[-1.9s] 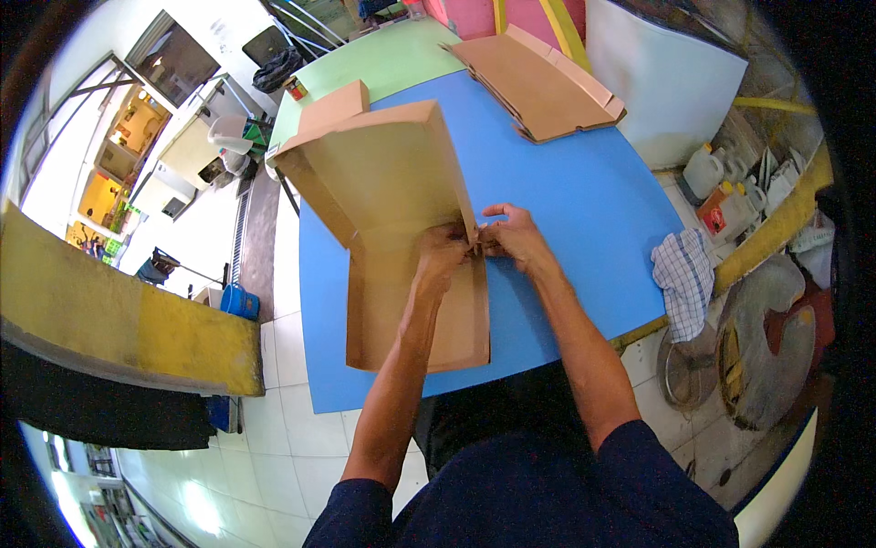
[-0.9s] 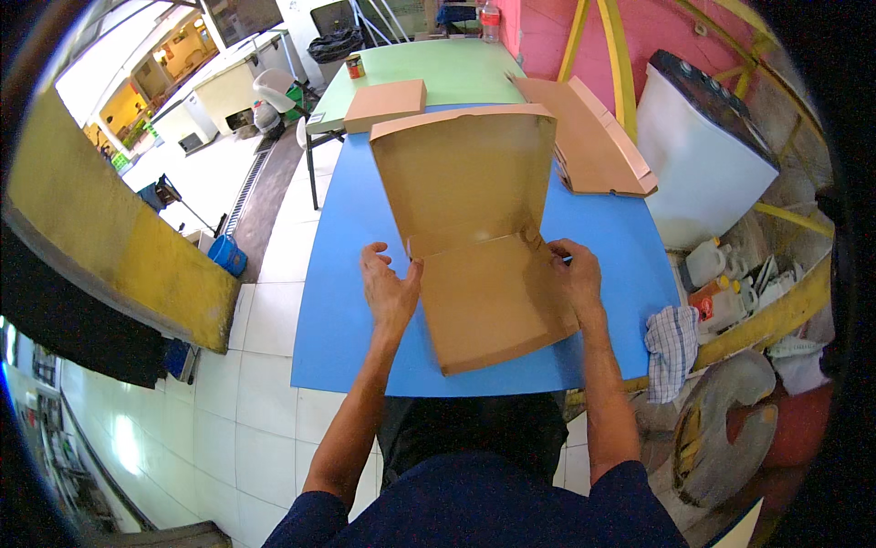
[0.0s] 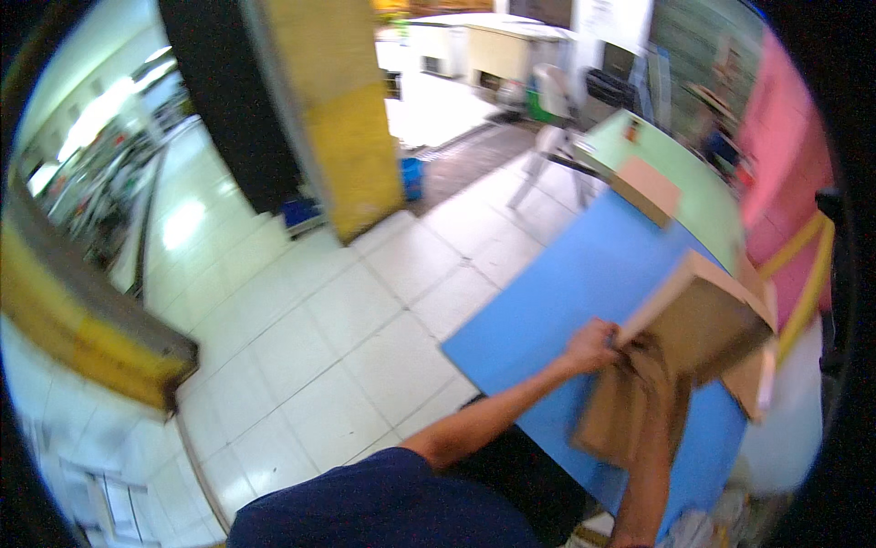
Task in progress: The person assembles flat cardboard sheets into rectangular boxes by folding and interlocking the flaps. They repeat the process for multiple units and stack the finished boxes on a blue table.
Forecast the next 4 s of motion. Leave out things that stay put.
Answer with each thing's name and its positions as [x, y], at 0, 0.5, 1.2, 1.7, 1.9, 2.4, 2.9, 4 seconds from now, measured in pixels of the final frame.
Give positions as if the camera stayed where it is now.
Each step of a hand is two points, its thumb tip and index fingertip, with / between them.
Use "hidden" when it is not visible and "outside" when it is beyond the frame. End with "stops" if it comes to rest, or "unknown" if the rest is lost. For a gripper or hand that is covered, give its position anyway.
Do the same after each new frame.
brown cardboard box: [667, 362] [641, 389] [648, 405] [651, 386] [659, 384] [657, 389] [689, 404] [628, 389]
left hand: [614, 359]/[616, 334] [596, 357]/[592, 336] [605, 351]/[603, 347] [590, 354]/[589, 349] [587, 346]/[587, 339] [588, 366]/[594, 314] [600, 329]/[617, 301] [547, 394]/[553, 369]
right hand: [613, 344]/[605, 346] [611, 350]/[607, 351] [609, 355]/[609, 354] [602, 361]/[605, 360] [591, 357]/[595, 356] [584, 358]/[590, 357] [686, 396]/[692, 393] [596, 467]/[632, 440]

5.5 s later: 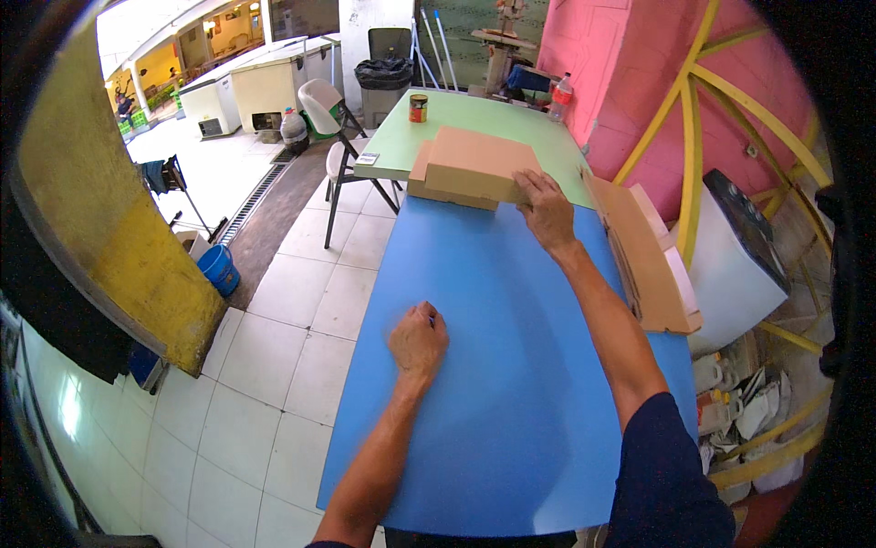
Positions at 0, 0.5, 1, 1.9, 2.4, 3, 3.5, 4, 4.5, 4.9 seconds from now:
brown cardboard box: [479, 164] [458, 158] [460, 154] [482, 158] stops
brown cardboard box blank: [646, 249] [646, 249] [646, 249] hidden hidden [661, 219] [627, 175] [565, 373] [569, 384] [586, 381]
left hand: [436, 316]/[431, 317] [442, 321]/[436, 319] [439, 321]/[434, 320] [465, 334]/[462, 317] [456, 334]/[454, 329] [468, 310]/[462, 307] [461, 306]/[455, 304] [450, 313]/[453, 309] [501, 411]/[495, 398] [609, 355]/[594, 283]
right hand: [523, 208]/[518, 174] [496, 181]/[484, 166] [491, 180]/[486, 165] unknown

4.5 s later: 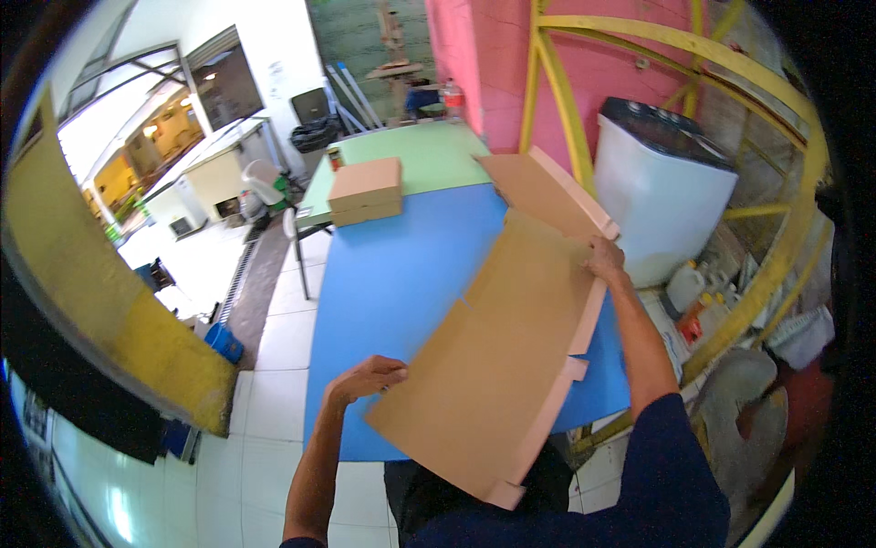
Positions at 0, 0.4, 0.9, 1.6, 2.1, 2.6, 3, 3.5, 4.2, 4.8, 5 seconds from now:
brown cardboard box blank: [504, 342] [462, 340] [424, 364] [434, 357] [338, 396] [371, 445] [405, 419] [440, 387] [454, 388] [447, 382] [449, 381]
left hand: [405, 372]/[406, 366] [411, 287]/[379, 241] [364, 278]/[369, 256] [388, 258]/[372, 254] [282, 269]/[267, 278] [287, 295]/[290, 312] [322, 316]/[326, 263] [290, 240]/[305, 253] [303, 228]/[319, 258] [276, 246]/[322, 243] [322, 269]/[352, 261]
right hand: [586, 258]/[589, 241] [538, 212]/[545, 209] [522, 259]/[516, 237] [397, 259]/[411, 250] [480, 232]/[482, 229] [518, 232]/[513, 200] [544, 195]/[549, 190] [620, 174]/[541, 161] [509, 215]/[497, 178] [522, 153]/[510, 169] [525, 164]/[504, 177]

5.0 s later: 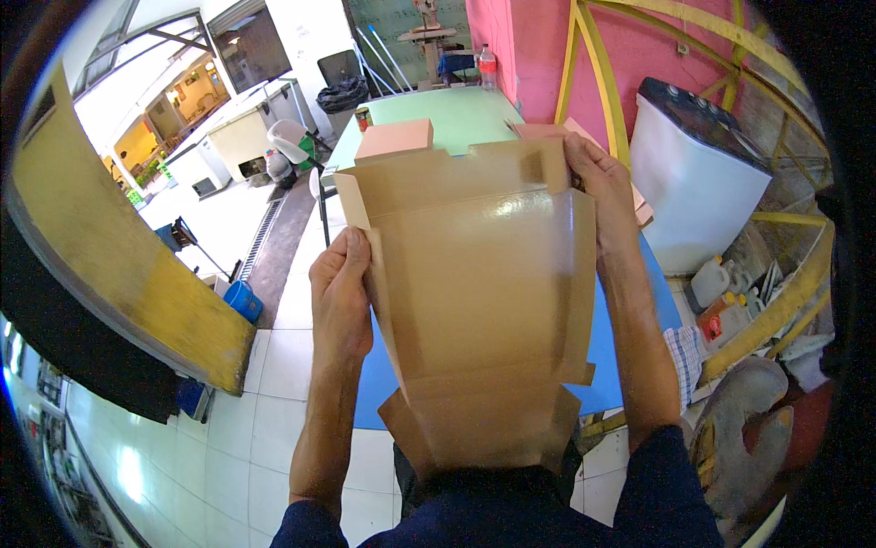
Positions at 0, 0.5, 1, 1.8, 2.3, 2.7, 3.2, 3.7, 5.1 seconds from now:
brown cardboard box blank: [479, 356] [484, 358] [485, 356] [471, 336] [461, 327] [452, 316] [477, 290] [474, 331] [482, 342]
left hand: [351, 230]/[383, 222] [359, 213]/[384, 212] [386, 264]/[414, 263] [385, 290]/[404, 289] [390, 310]/[399, 309] [379, 288]/[392, 290] [402, 285]/[412, 298] [414, 311]/[424, 322] [425, 379]/[440, 394]
right hand: [569, 136]/[546, 147] [602, 208]/[578, 207] [585, 207]/[567, 210] [531, 238]/[525, 254] [523, 261]/[512, 260] [516, 290]/[517, 286] [543, 253]/[533, 248] [525, 307]/[524, 313] [547, 358]/[536, 366]

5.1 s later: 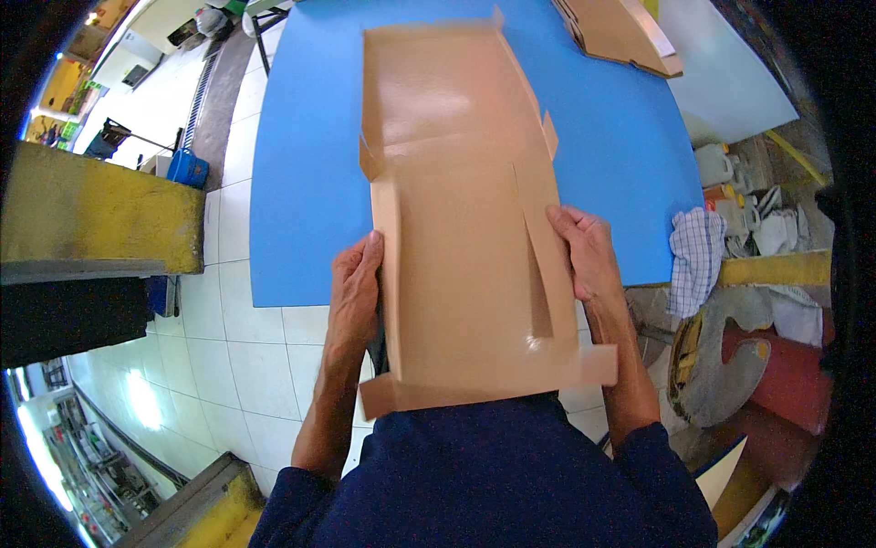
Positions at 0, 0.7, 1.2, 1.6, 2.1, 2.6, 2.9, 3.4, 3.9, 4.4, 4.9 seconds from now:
brown cardboard box blank: [458, 178] [457, 160] [454, 127] [451, 101] [472, 114] [469, 114] [466, 114] [434, 98] [499, 45] hidden [531, 126]
left hand: [379, 236]/[402, 252] [381, 263]/[397, 279] [378, 239]/[393, 250] [371, 234]/[381, 243] [413, 279]/[429, 295] [401, 286]/[419, 302] [413, 288]/[427, 305] [512, 322]/[500, 322] [494, 44]/outside unknown
right hand: [549, 209]/[532, 216] [539, 260]/[530, 260] [546, 262]/[527, 221] [559, 198]/[547, 180] [590, 235]/[561, 246] [558, 271]/[552, 274] [563, 276]/[555, 262] [568, 212]/[572, 191] [678, 98]/[677, 46] unknown

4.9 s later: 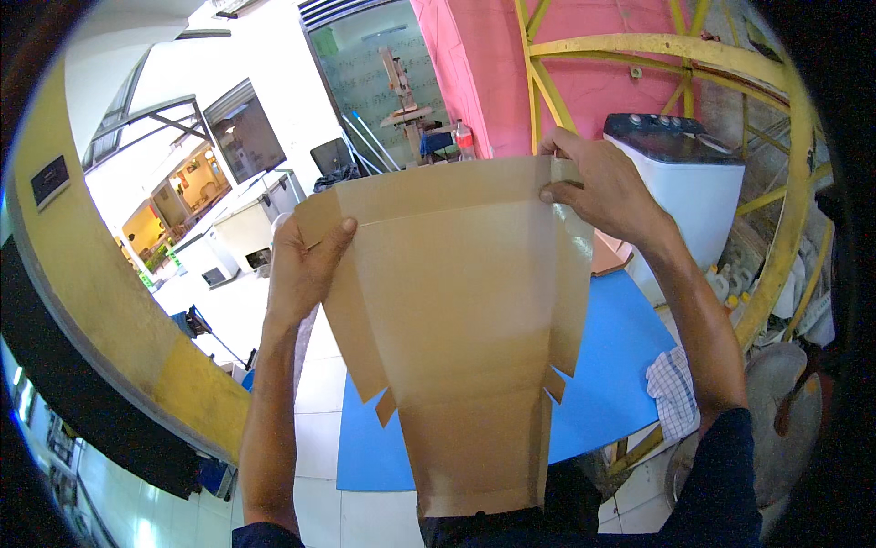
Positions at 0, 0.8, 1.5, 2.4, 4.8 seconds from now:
brown cardboard box blank: [468, 363] [467, 399] [419, 396] [441, 418] [451, 372]
left hand: [355, 224]/[348, 210] [398, 278]/[410, 266] [334, 306]/[312, 308] [332, 388]/[331, 399] unknown
right hand: [550, 194]/[554, 165] [429, 270]/[438, 267] [439, 287]/[442, 276] [592, 302]/[581, 286] [632, 316]/[632, 284]

